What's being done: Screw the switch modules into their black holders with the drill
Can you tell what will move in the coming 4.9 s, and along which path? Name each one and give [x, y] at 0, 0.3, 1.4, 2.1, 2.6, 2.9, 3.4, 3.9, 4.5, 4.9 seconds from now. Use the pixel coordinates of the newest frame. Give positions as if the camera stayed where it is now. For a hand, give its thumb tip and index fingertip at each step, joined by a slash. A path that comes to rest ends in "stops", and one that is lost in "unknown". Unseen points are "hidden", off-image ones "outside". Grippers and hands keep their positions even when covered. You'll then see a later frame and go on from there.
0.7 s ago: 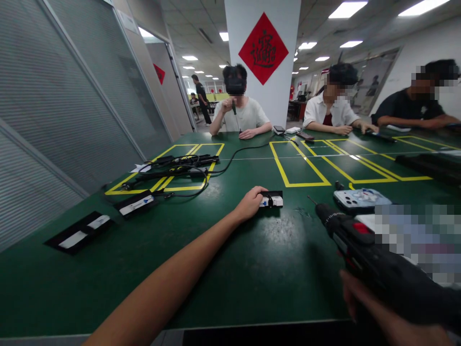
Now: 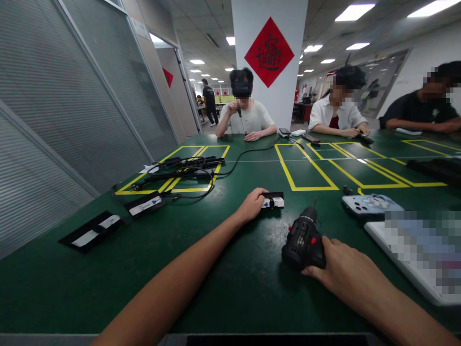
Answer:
black switch holder: [272, 200] [272, 200] [282, 203] [285, 203] [279, 204] stops
white switch module with blue toggle: [274, 203] [274, 203] [284, 207] [286, 207] [278, 206] stops
small black retaining bracket: [272, 203] [272, 203] hidden hidden hidden hidden [277, 196] [235, 192] [237, 196] [237, 196]
left hand: [263, 197]/[270, 195] [265, 198]/[274, 197] [283, 216]/[283, 202] [286, 216]/[285, 204] [283, 208]/[278, 199] [282, 209]/[285, 195] [274, 198]/[274, 192] [236, 196]/[235, 192] stops
right hand: [309, 267]/[317, 255] [307, 217]/[311, 207] [288, 201]/[285, 193] [288, 201]/[287, 193] [283, 206]/[281, 206] [285, 204]/[283, 206] [286, 198]/[284, 198] stops

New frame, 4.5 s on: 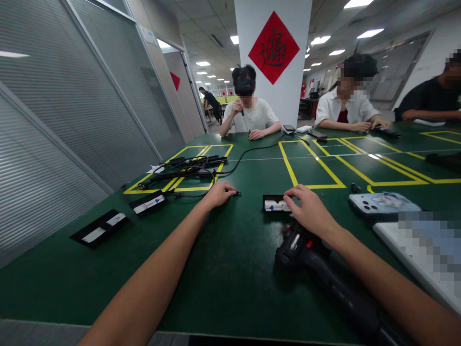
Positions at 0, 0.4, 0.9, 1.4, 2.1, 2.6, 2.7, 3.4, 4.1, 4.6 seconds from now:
black switch holder: [276, 204] [276, 204] [277, 203] [277, 202] [280, 204] [284, 206] [281, 204] [186, 236] [193, 237] [193, 237]
white switch module with blue toggle: [277, 206] [277, 206] [278, 206] [279, 204] [298, 178] [298, 186] [298, 186] [293, 188] [270, 209] hidden
left hand: [236, 192]/[237, 192] [237, 193]/[237, 193] [269, 207]/[270, 188] [276, 210]/[280, 192] [280, 215]/[281, 193] [282, 214]/[287, 196] [281, 212]/[285, 196] [189, 233]/[182, 227] [272, 221]/[271, 204] unknown
right hand: [287, 197]/[284, 198] [288, 196]/[285, 196] [285, 206]/[284, 200] [288, 209]/[284, 203] [308, 178]/[306, 173] [301, 183]/[303, 181] [302, 183]/[303, 182] [297, 185]/[297, 183] [271, 213]/[264, 210] [268, 219]/[262, 207]

